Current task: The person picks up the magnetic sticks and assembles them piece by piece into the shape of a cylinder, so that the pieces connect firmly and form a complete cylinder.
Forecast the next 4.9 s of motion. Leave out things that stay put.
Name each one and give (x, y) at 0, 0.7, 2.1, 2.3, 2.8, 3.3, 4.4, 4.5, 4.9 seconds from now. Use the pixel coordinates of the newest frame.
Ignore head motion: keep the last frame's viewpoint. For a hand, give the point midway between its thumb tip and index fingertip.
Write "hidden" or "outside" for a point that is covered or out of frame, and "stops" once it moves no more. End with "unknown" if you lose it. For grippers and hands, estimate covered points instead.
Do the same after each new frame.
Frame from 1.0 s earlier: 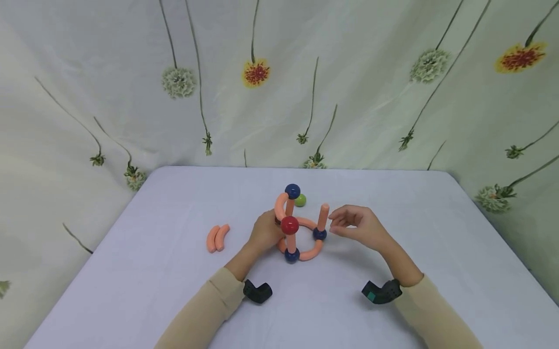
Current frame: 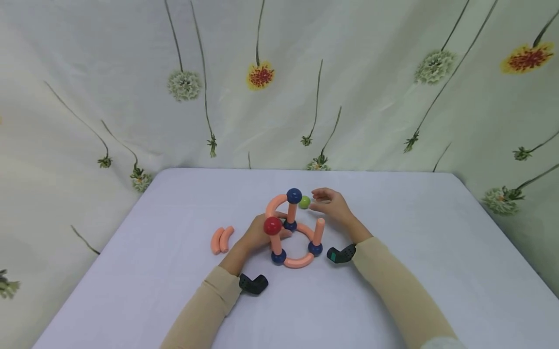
green magnetic ball: (305, 203) (305, 202) (320, 203) (320, 203) (321, 209) (322, 214) (322, 216) (322, 217) (320, 223)
left hand: (279, 221) (279, 222) (278, 221) (278, 221) (277, 220) (278, 221) (272, 253) (273, 250) (272, 232)
right hand: (300, 199) (294, 202) (308, 202) (309, 204) (309, 211) (310, 217) (303, 244) (303, 245) (301, 250)

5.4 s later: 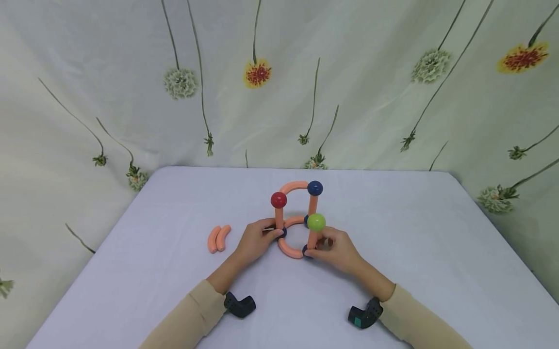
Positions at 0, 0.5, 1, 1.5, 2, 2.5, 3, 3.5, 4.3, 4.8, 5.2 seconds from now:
curved peach magnetic stick: (222, 238) (222, 238) (222, 238) (222, 238) (222, 238) (228, 237) (231, 232) (242, 230) (269, 243) (280, 227) (281, 222)
left hand: (272, 226) (271, 226) (271, 227) (239, 226) (215, 230) (215, 233) (221, 228) (233, 225) (261, 234) (271, 220) (272, 215)

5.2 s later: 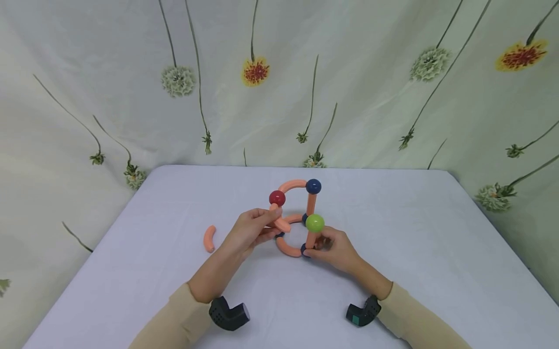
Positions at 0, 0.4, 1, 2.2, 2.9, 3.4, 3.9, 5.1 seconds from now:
magnetic stick and ball frame: (296, 220) (296, 220) (296, 219) (297, 220) (302, 227) (302, 234) (300, 229) (301, 223)
green magnetic ball: (314, 223) (314, 223) (314, 223) (314, 224) (308, 235) (289, 244) (274, 227) (274, 206)
curved peach magnetic stick: (279, 221) (284, 219) (289, 218) (289, 217) (287, 227) (276, 225) (274, 203) (289, 189)
left hand: (270, 214) (274, 214) (277, 213) (270, 226) (274, 228) (276, 227) (285, 220) (296, 214)
right hand: (298, 247) (296, 247) (296, 248) (298, 248) (314, 228) (307, 239) (305, 243) (303, 246)

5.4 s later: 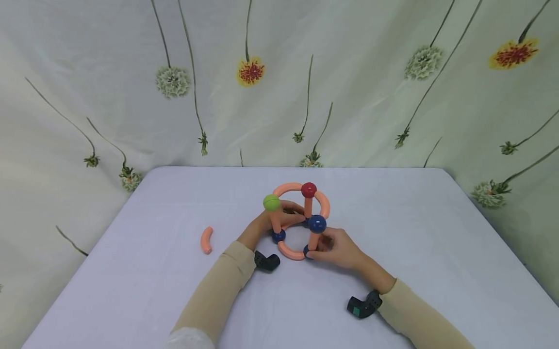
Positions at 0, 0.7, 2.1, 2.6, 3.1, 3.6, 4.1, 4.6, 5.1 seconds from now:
curved peach magnetic stick: (205, 240) (205, 240) (205, 240) (207, 240) (218, 233) (252, 244) (270, 241) (274, 228) (275, 225)
left hand: (294, 214) (288, 208) (199, 225) (197, 235) (212, 227) (245, 236) (262, 232) (267, 221) (267, 217)

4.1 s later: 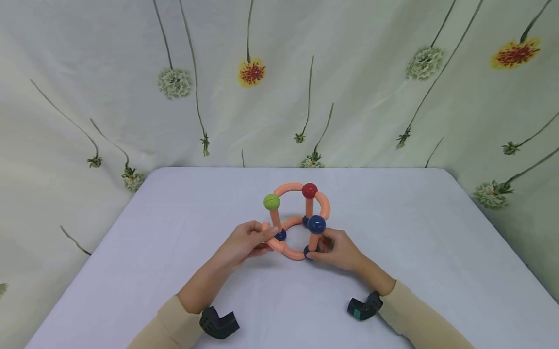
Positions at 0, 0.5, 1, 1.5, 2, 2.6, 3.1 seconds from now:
curved peach magnetic stick: (271, 240) (275, 228) (276, 225) (284, 226) (291, 222) stops
left hand: (263, 232) (268, 221) (268, 217) (277, 221) (282, 218) (281, 216) (276, 214)

